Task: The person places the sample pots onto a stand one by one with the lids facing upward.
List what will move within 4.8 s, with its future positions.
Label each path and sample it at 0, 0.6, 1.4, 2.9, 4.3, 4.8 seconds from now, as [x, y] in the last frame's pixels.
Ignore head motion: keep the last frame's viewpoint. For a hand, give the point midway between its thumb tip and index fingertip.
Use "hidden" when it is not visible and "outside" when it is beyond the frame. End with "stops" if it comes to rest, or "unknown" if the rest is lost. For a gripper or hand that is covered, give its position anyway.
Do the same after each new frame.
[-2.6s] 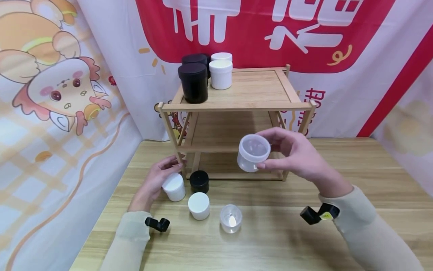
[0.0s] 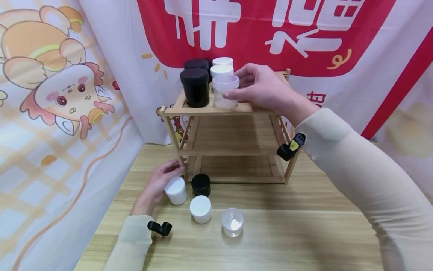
right hand: [226, 86] [224, 85] [223, 87] [264, 69] [241, 189] [232, 209]

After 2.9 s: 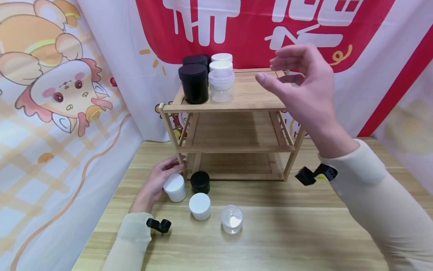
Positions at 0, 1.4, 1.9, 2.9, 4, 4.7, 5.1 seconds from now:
right hand: [264, 65] [240, 186] [232, 207] [228, 219] stops

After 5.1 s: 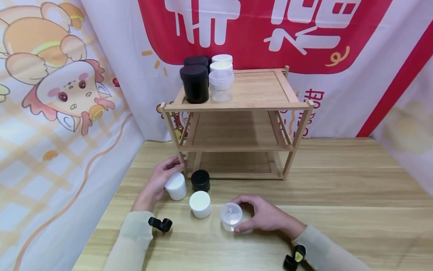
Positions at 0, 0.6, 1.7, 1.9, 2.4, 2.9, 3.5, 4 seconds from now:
clear plastic sample pot: [231, 217] [232, 216] [252, 127] [256, 109] [253, 71] [254, 56] [251, 58] [245, 66]
right hand: [228, 219] [228, 219] [248, 126] [252, 108] [250, 68] [252, 50] [249, 52] [244, 59]

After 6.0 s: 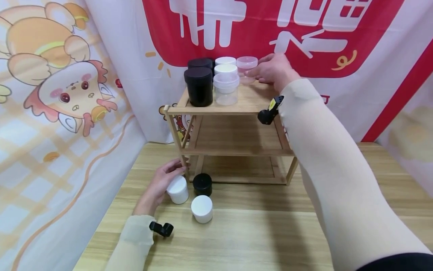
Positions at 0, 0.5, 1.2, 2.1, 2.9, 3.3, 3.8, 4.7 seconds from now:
right hand: [250, 67] [257, 58] [281, 56] [236, 165] [212, 200] [207, 207] [204, 205] [202, 208]

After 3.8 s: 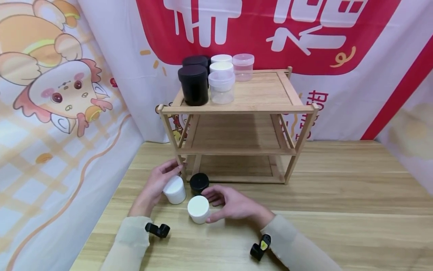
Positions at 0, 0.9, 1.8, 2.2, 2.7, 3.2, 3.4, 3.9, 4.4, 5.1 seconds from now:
white sample pot: [199, 209] [199, 210] [199, 210] [208, 194] [230, 171] [244, 153] [245, 152] [251, 145] [260, 133] [269, 113]
right hand: [201, 206] [198, 209] [198, 209] [207, 194] [229, 171] [244, 152] [245, 152] [251, 144] [260, 132] [272, 111]

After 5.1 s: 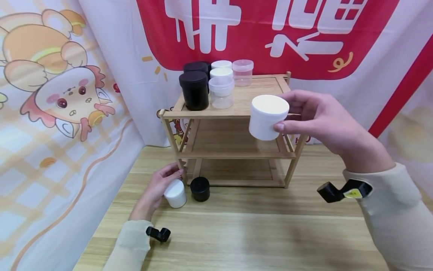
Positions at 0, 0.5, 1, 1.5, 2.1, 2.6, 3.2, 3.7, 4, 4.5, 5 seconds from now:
white sample pot: [268, 117] [272, 102] [266, 92] [255, 87] [252, 80] [252, 78] [246, 79] stops
right hand: [270, 115] [274, 100] [266, 91] [253, 82] [252, 75] [250, 74] [245, 75] [244, 77] [244, 77] [245, 78] [259, 74]

